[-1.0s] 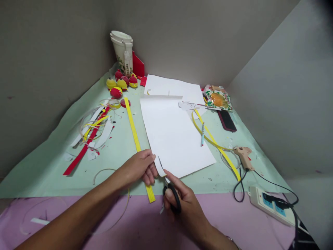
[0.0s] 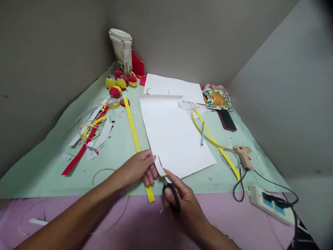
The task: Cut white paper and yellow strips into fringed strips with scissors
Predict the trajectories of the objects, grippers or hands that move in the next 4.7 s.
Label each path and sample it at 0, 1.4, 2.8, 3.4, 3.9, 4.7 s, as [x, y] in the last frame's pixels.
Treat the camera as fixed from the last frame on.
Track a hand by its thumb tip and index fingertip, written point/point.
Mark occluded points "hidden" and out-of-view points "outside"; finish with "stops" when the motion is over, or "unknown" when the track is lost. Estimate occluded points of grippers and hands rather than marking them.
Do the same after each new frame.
right hand: [164, 188]/[162, 170] [164, 187]/[162, 170] [164, 186]/[158, 177] [163, 186]/[157, 180] [164, 187]/[159, 185] [164, 184]/[158, 178]

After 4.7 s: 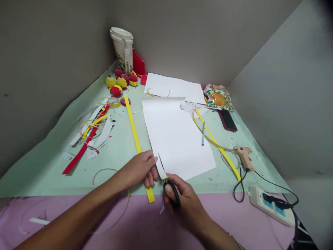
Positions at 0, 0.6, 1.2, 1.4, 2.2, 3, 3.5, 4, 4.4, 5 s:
right hand: [165, 184]/[158, 178] [165, 185]/[159, 179] [165, 187]/[159, 181] [165, 186]/[159, 181] [165, 187]/[161, 186] [166, 186]/[160, 184] [165, 186]/[160, 182] [165, 186]/[161, 185] [165, 187]/[160, 184] [165, 185]/[160, 182]

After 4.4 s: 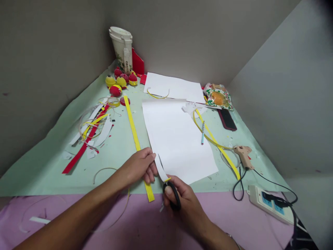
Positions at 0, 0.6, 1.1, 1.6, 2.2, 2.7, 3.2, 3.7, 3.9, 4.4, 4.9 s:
left hand: [157, 155]/[156, 161] [159, 155]/[156, 160] [162, 155]/[156, 161] [161, 156]/[156, 162] [159, 149]/[154, 154] stops
right hand: [165, 186]/[160, 183] [165, 184]/[159, 181] [164, 184]/[159, 182] [166, 177]/[158, 183] [164, 180]/[158, 177] [163, 182]/[157, 176] [164, 181]/[157, 179] [164, 184]/[157, 179] [164, 184]/[157, 178] [164, 185]/[157, 178] [163, 180]/[158, 182]

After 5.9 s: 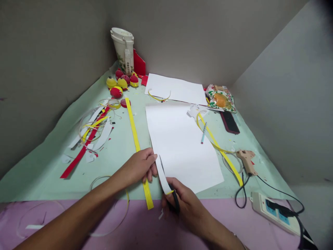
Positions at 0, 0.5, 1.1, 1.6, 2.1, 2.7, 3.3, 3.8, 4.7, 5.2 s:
right hand: [163, 188]/[157, 187] [164, 188]/[156, 187] [163, 187]/[157, 189] [162, 190]/[157, 186] [162, 189]/[156, 186] [163, 190]/[156, 186] [163, 192]/[156, 184] [162, 190]/[155, 185] [163, 196]/[155, 185] [161, 194]/[155, 185]

